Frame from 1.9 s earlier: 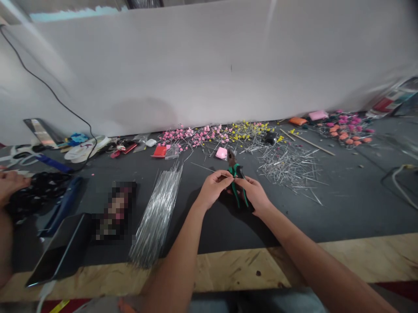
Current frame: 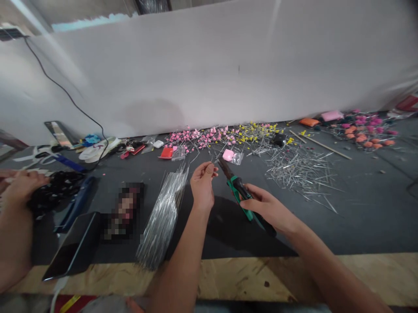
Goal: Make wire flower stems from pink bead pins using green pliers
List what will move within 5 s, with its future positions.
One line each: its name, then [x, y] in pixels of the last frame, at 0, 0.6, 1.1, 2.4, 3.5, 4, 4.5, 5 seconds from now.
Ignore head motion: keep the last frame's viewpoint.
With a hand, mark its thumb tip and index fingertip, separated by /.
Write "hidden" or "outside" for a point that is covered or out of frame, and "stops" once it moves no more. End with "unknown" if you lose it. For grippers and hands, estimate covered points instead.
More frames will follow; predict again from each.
thin silver wire stem: [214, 163] [216, 164] [217, 162] [201, 166] [217, 164] stops
left hand: [213, 165]/[210, 164] [217, 167]/[215, 165] [218, 167]/[216, 165] [219, 169]/[219, 165] [218, 168]/[218, 164] [215, 167]/[215, 163] stops

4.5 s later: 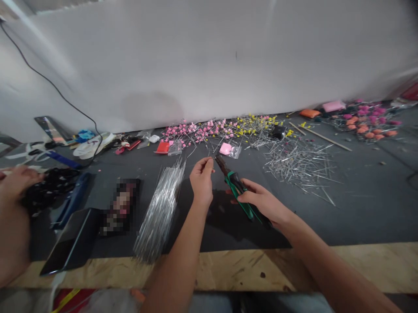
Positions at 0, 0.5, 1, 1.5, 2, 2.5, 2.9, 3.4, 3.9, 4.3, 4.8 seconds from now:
green-handled pliers: [237, 186] [235, 186] [234, 186] [235, 186] [236, 183] [232, 183] [234, 187] [230, 190] [226, 192] stops
thin silver wire stem: [212, 158] [211, 158] [212, 158] [212, 157] [207, 157] [215, 156] [221, 155] [217, 156] [210, 161] [211, 155] [215, 153]
left hand: [211, 160]/[211, 159] [210, 160]/[210, 160] [211, 160]/[210, 159] [211, 160]/[211, 159] [221, 163]/[222, 158] [239, 175]/[238, 173] [222, 163]/[223, 154] [215, 161]/[217, 155] [206, 159]/[210, 160] [206, 158]/[207, 159] [214, 162]/[212, 154]
right hand: [238, 198]/[233, 192] [236, 200]/[228, 189] [236, 201]/[229, 191] [236, 202]/[230, 195] [236, 195]/[231, 188] [233, 198]/[226, 190] [234, 200]/[225, 195] [233, 204]/[223, 199] [230, 210]/[220, 203] [227, 210]/[221, 205] [227, 207]/[224, 206]

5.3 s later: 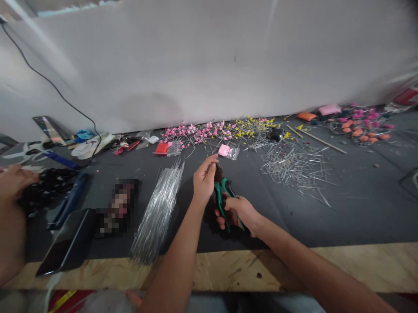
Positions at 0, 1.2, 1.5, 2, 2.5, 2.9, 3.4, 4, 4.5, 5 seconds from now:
thin silver wire stem: [216, 156] [209, 162] [208, 164] [216, 161] [212, 159] [209, 160] [207, 161] [209, 159] [215, 154] [215, 155]
left hand: [215, 164]/[219, 162] [216, 162]/[213, 163] [215, 163]/[209, 162] [217, 165]/[216, 159] [211, 162]/[211, 158] [206, 161]/[207, 159] [204, 161]/[204, 162] [206, 161]/[205, 162] [214, 162]/[213, 156] [216, 163]/[214, 155]

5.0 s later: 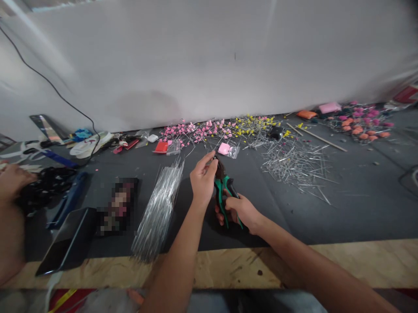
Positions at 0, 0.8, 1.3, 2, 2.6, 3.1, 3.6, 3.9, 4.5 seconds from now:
thin silver wire stem: [216, 153] [214, 155] [207, 162] [209, 161] [212, 158] [214, 159] [216, 158] [215, 158] [212, 160]

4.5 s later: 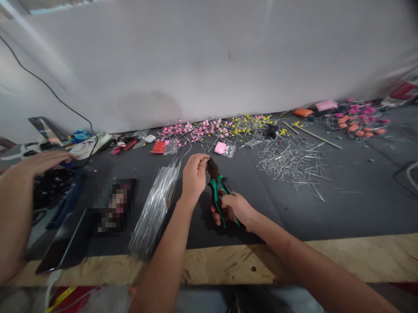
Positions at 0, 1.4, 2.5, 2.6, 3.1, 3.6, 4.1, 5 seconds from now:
thin silver wire stem: [207, 159] [198, 166] [213, 155] [213, 155] [213, 156] hidden hidden [212, 155]
left hand: [205, 160]/[210, 158] [200, 164]/[202, 163] [217, 155]/[215, 154] [216, 155]/[216, 154] [214, 157]/[213, 155] [216, 157]/[215, 156] [213, 158]/[215, 158] [209, 155]/[209, 156]
right hand: [222, 207]/[217, 203] [222, 213]/[211, 207] [221, 203]/[216, 200] [221, 203]/[216, 200] [221, 203]/[216, 202] [221, 203]/[214, 200] [220, 204]/[215, 202] [219, 197]/[222, 184]

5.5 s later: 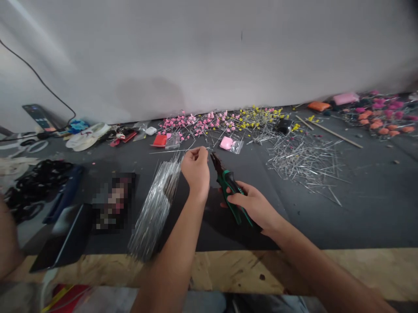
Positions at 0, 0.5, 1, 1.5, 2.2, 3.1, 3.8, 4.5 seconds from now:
green-handled pliers: [229, 186] [244, 170] [244, 171] [242, 171] [241, 173] [241, 173] [241, 172] [272, 220]
thin silver wire stem: [186, 151] [211, 164] [211, 171] [209, 177] [216, 172] [231, 176] [233, 177] [210, 182]
left hand: [203, 148]/[204, 150] [228, 169]/[229, 168] [229, 172]/[228, 171] [231, 175]/[231, 176] [232, 175]/[233, 181] [233, 178]/[234, 178] [233, 178]/[234, 179] [226, 179]/[226, 176]
right hand: [227, 197]/[228, 192] [241, 175]/[238, 174] [241, 175]/[237, 174] [239, 175]/[237, 177] [238, 176]/[235, 177] [239, 174]/[234, 174] [240, 174]/[236, 178] [276, 240]/[269, 228]

